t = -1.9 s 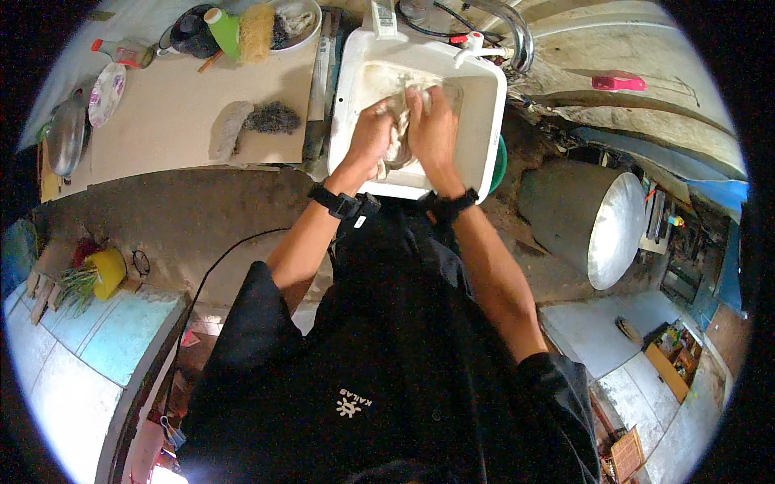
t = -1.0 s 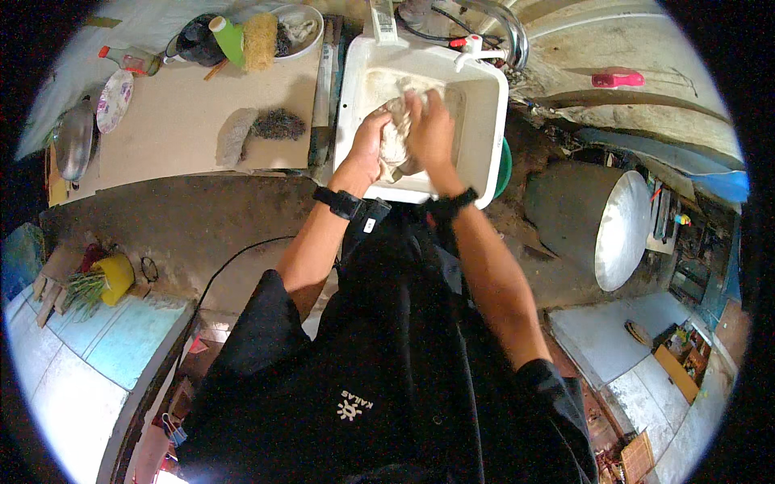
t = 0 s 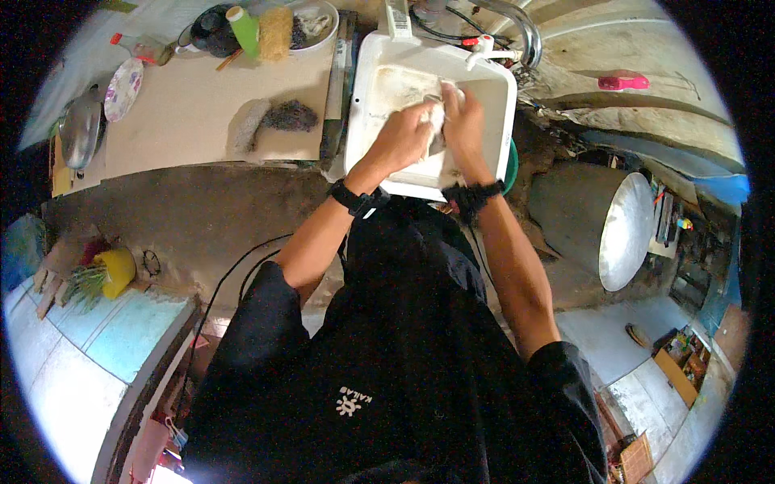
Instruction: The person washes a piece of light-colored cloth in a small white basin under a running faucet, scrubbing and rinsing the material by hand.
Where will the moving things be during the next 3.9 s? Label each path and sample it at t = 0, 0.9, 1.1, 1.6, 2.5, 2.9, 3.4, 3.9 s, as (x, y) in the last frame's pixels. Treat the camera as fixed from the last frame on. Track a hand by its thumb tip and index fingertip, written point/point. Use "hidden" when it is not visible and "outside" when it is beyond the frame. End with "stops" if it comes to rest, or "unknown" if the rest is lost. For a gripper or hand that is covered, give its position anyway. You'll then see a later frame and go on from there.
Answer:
light-colored cloth: (436, 119) (400, 126) (416, 122) (432, 126) (412, 122) (402, 131) (417, 126) (454, 104)
left hand: (433, 137)/(437, 116) (382, 123)/(405, 113) (411, 129)/(415, 115) (426, 128)/(421, 100) (406, 135)/(409, 117) (412, 135)/(413, 117) (401, 131)/(409, 125) (432, 155)/(410, 106)
right hand: (448, 101)/(454, 111) (445, 88)/(440, 102) (452, 90)/(444, 98) (431, 93)/(441, 99) (456, 104)/(453, 94) (432, 112)/(459, 78) (457, 133)/(451, 100) (480, 112)/(481, 78)

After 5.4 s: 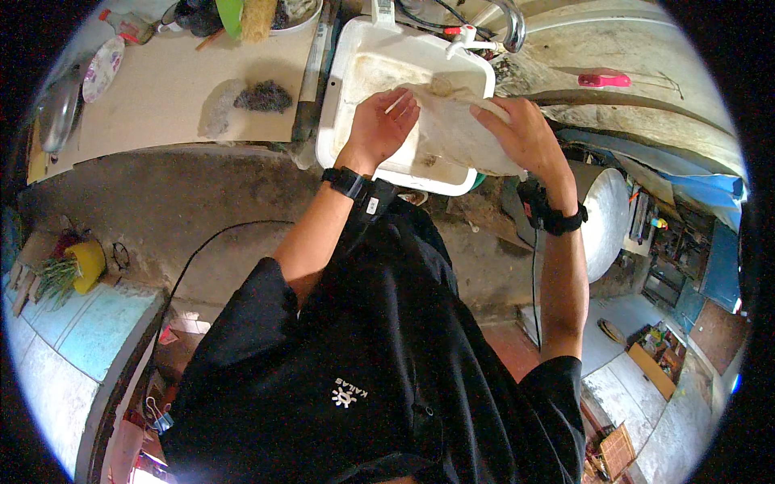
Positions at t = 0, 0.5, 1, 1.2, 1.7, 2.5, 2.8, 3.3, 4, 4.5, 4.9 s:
light-colored cloth: (457, 131) (434, 117) (432, 122) (449, 119) (505, 122) (518, 126) (494, 112) (487, 119) (508, 119) (449, 136) (422, 123)
left hand: (396, 102)/(410, 100) (385, 91)/(427, 96) (385, 88)/(405, 83) (388, 87)/(407, 80) (457, 99)/(477, 93) (490, 113)/(488, 109) (503, 123)/(492, 108) (442, 113)/(450, 115) (493, 142)/(496, 129) (413, 132)/(413, 133) (388, 139)/(399, 130)
right hand: (481, 114)/(489, 116) (501, 157)/(488, 131) (507, 169)/(494, 145) (508, 161)/(505, 136) (553, 175)/(557, 157) (576, 144)/(570, 135) (542, 120)/(540, 114) (557, 132)/(551, 122) (542, 146)/(534, 126) (494, 137)/(488, 122) (470, 130)/(459, 118)

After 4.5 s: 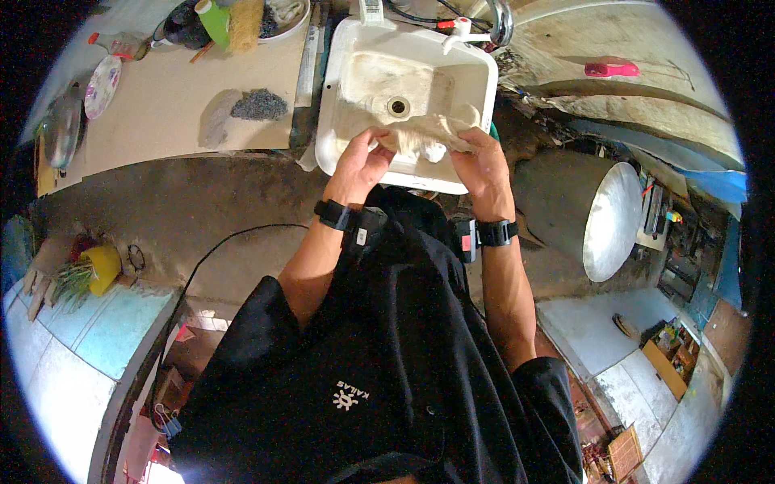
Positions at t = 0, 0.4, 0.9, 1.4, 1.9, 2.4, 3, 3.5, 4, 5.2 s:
light-colored cloth: (424, 136) (395, 124) (378, 134) (371, 131) (384, 140) (385, 145) (386, 120) (384, 121) (374, 127) (398, 137)
left hand: (387, 134)/(388, 134) (362, 142)/(373, 132) (376, 129)/(381, 119) (378, 133)/(385, 118) (390, 145)/(388, 126) (384, 139)/(387, 127) (381, 128)/(384, 118) (378, 130)/(382, 122) (379, 127)/(379, 124) (397, 118)/(401, 114)
right hand: (471, 134)/(465, 119) (444, 128)/(433, 116) (391, 145)/(388, 122) (384, 143)/(385, 122) (392, 136)/(395, 124) (392, 136)/(394, 125) (398, 115)/(401, 112) (390, 122)/(393, 117) (379, 133)/(381, 124) (409, 140)/(408, 134)

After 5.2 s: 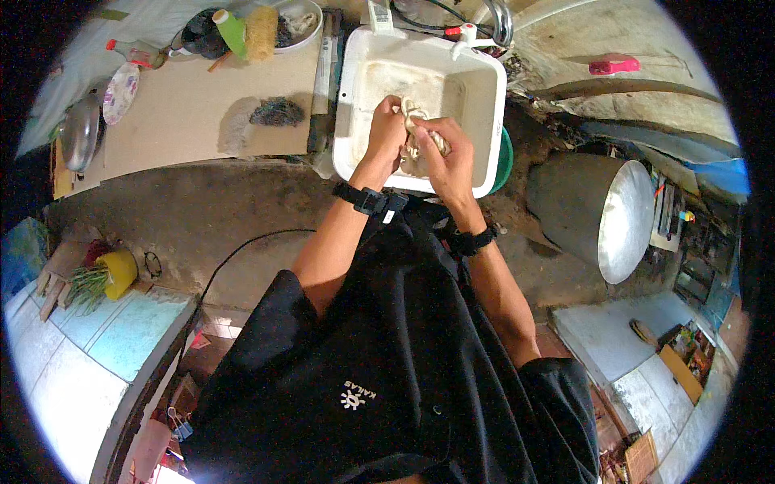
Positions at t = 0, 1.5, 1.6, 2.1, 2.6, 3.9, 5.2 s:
light-colored cloth: (415, 133) (436, 141) (445, 136) (452, 132) (436, 132) (391, 122) (388, 120)
left hand: (414, 115)/(418, 112) (440, 131)/(437, 125) (444, 136)/(441, 129) (442, 123)/(448, 120) (413, 116)/(418, 127) (393, 107)/(397, 108) (381, 114)/(391, 117)
right hand: (427, 137)/(426, 131) (449, 132)/(447, 124) (454, 128)/(453, 120) (473, 121)/(471, 117) (478, 119)/(481, 113) (410, 118)/(408, 108) (399, 116)/(399, 107)

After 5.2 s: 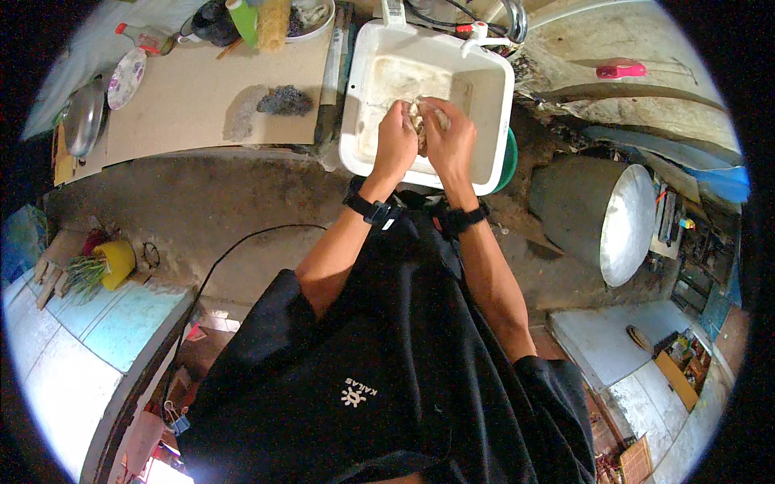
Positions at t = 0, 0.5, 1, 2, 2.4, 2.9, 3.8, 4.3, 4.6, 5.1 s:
light-colored cloth: (419, 126) (413, 124) (413, 124) (421, 129) (425, 133) (422, 137) (433, 129) (384, 138) (414, 127) (429, 146)
left hand: (411, 118)/(421, 122) (414, 119)/(421, 118) (411, 124)/(418, 122) (421, 135)/(431, 124) (417, 135)/(428, 125) (420, 153)/(434, 143) (426, 151)/(440, 140) (383, 145)/(398, 136) (413, 148)/(427, 138) (424, 145)/(433, 140)
right hand: (433, 123)/(433, 114) (430, 133)/(428, 122) (438, 117)/(440, 111) (432, 138)/(432, 127) (458, 131)/(459, 119) (445, 151)/(439, 137) (451, 129)/(451, 119) (398, 130)/(396, 122) (427, 123)/(428, 117) (461, 119)/(464, 109)

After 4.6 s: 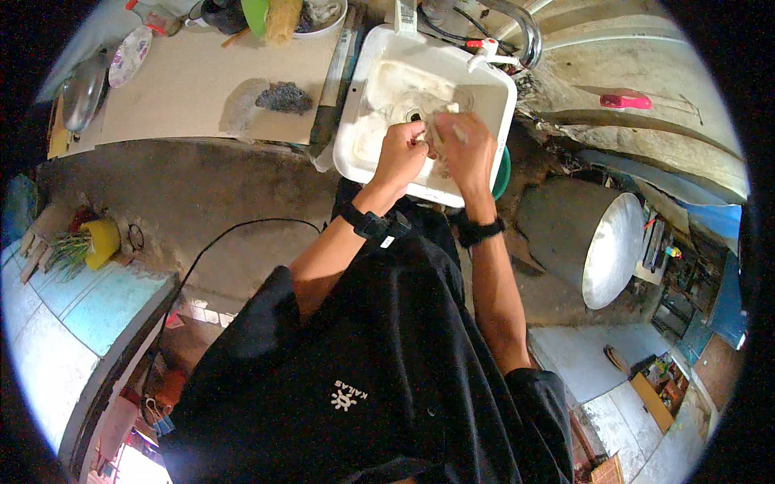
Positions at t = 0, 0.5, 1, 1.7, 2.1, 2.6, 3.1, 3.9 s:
light-colored cloth: (435, 133) (449, 152) (446, 158) (451, 150) (449, 160) (449, 163) (445, 158) (443, 155)
left hand: (431, 153)/(445, 144) (445, 151)/(453, 147) (444, 177)/(457, 153) (454, 174)/(465, 145) (441, 164)/(453, 154) (451, 160)/(466, 153) (445, 163)/(460, 154) (431, 169)/(446, 151)
right hand: (449, 131)/(450, 125) (481, 128)/(483, 119) (459, 164)/(458, 146) (471, 138)/(470, 129) (482, 149)/(479, 137) (469, 168)/(467, 153) (460, 152)/(463, 140) (481, 130)/(477, 129)

